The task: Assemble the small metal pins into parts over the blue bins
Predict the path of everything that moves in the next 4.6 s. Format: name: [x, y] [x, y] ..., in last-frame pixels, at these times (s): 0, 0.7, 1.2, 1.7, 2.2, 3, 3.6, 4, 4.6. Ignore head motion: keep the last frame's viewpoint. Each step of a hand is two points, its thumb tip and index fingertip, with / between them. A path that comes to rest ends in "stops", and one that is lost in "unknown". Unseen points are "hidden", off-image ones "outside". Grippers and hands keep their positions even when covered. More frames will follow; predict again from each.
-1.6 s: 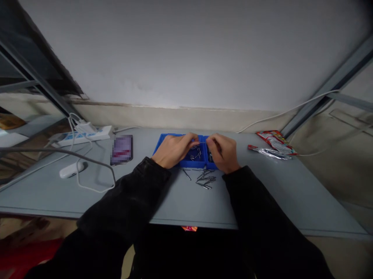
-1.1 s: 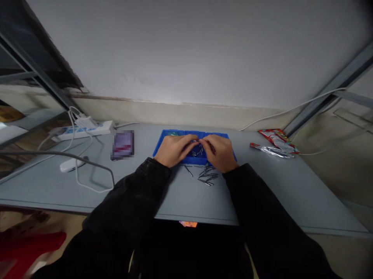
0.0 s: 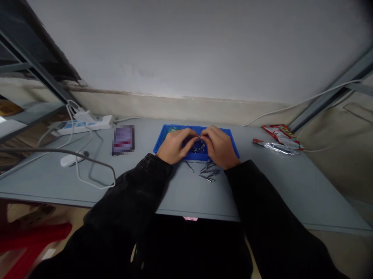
small metal pin: [190, 167] [190, 167] [190, 167] [190, 167] [190, 167] [190, 167] [190, 167] [191, 170] [202, 143]
left hand: [197, 140]/[197, 138] [198, 140]/[198, 139] [197, 139]/[198, 139] [197, 139]/[198, 138] [197, 139]/[197, 138] [196, 138]/[196, 137] [194, 151]/[195, 149] [189, 169]/[190, 169] [198, 143]/[195, 141]
right hand: [203, 137]/[201, 140] [204, 136]/[201, 140] [203, 137]/[201, 138] [203, 137]/[201, 139] [203, 136]/[201, 139] [206, 134]/[203, 138] [208, 132]/[205, 129] [208, 132]/[204, 132] [211, 136]/[206, 136]

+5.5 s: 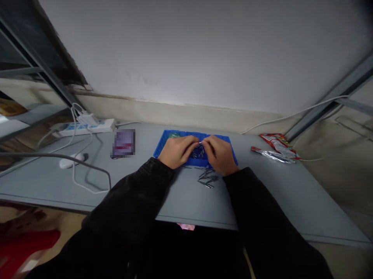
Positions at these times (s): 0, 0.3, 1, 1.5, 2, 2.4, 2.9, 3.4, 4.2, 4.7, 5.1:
small metal pin: [189, 167] [189, 167] [189, 167] [189, 167] [189, 167] [189, 167] [189, 167] [189, 168] [201, 143] stops
left hand: [198, 145]/[199, 144] [198, 145]/[199, 144] [198, 144]/[199, 144] [198, 144]/[199, 143] [198, 144]/[198, 142] [197, 143]/[197, 142] [193, 138]/[192, 138] [186, 171]/[185, 169] [200, 147]/[201, 145] [196, 146]/[197, 144] [196, 144]/[196, 143]
right hand: [204, 144]/[202, 147] [204, 143]/[201, 144] [204, 142]/[202, 147] [204, 142]/[202, 145] [204, 142]/[201, 145] [205, 140]/[203, 143] [207, 138]/[206, 139] [205, 139]/[205, 139] [204, 143]/[197, 139] [201, 144]/[199, 146] [201, 144]/[199, 144]

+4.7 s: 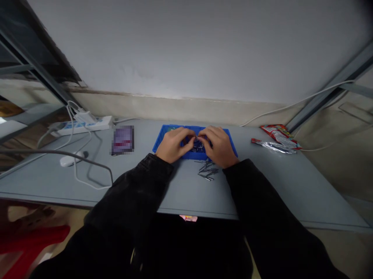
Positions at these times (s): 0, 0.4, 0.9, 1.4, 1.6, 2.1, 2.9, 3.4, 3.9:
left hand: [194, 139]/[195, 137] [194, 138]/[194, 136] [195, 138]/[195, 137] [195, 139]/[195, 138] [194, 138]/[195, 138] [195, 138]/[195, 138] [193, 137]/[193, 137] [193, 137]/[192, 136] [187, 136]/[187, 136]
right hand: [199, 138]/[198, 140] [200, 137]/[197, 138] [200, 136]/[198, 138] [200, 137]/[199, 141] [200, 137]/[199, 137] [201, 136]/[199, 139] [201, 134]/[200, 137] [202, 134]/[201, 137] [206, 132]/[204, 130]

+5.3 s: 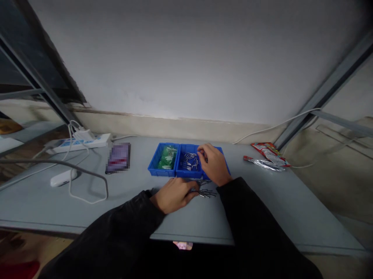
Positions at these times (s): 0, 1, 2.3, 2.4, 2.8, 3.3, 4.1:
small metal pin: [199, 191] [190, 152] [191, 157] stops
left hand: [197, 193]/[198, 192] [187, 154]/[186, 153] [189, 159]/[191, 158] stops
right hand: [200, 152]/[197, 153] [204, 149]/[199, 150] [195, 157]/[191, 159] [195, 156]/[193, 160] [195, 156]/[193, 159] stops

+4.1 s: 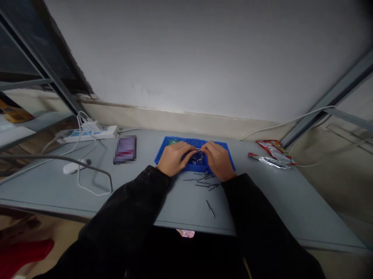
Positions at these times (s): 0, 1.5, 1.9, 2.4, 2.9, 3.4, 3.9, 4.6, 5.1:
small metal pin: [190, 180] [190, 175] [199, 149] [198, 145] [200, 146] stops
left hand: [195, 152]/[196, 152] [187, 177]/[186, 175] [191, 147]/[193, 148] [192, 146]/[195, 147] [197, 149]/[199, 146] [198, 150]/[199, 148] stops

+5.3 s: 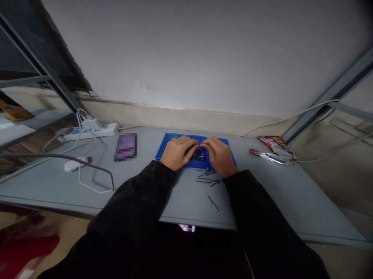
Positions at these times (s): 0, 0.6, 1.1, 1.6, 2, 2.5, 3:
small metal pin: [213, 203] [213, 203] [213, 203] [213, 203] [213, 203] [213, 204] [206, 160]
left hand: [198, 147]/[199, 146] [198, 146]/[198, 145] [198, 148]/[198, 148] [195, 145]/[195, 144] [209, 171]/[212, 169] [213, 199]/[212, 199] [198, 160]/[203, 158]
right hand: [204, 144]/[201, 149] [206, 143]/[202, 147] [204, 146]/[202, 150] [205, 144]/[204, 144] [214, 138]/[212, 137] [214, 138]/[213, 139] [212, 140]/[210, 143]

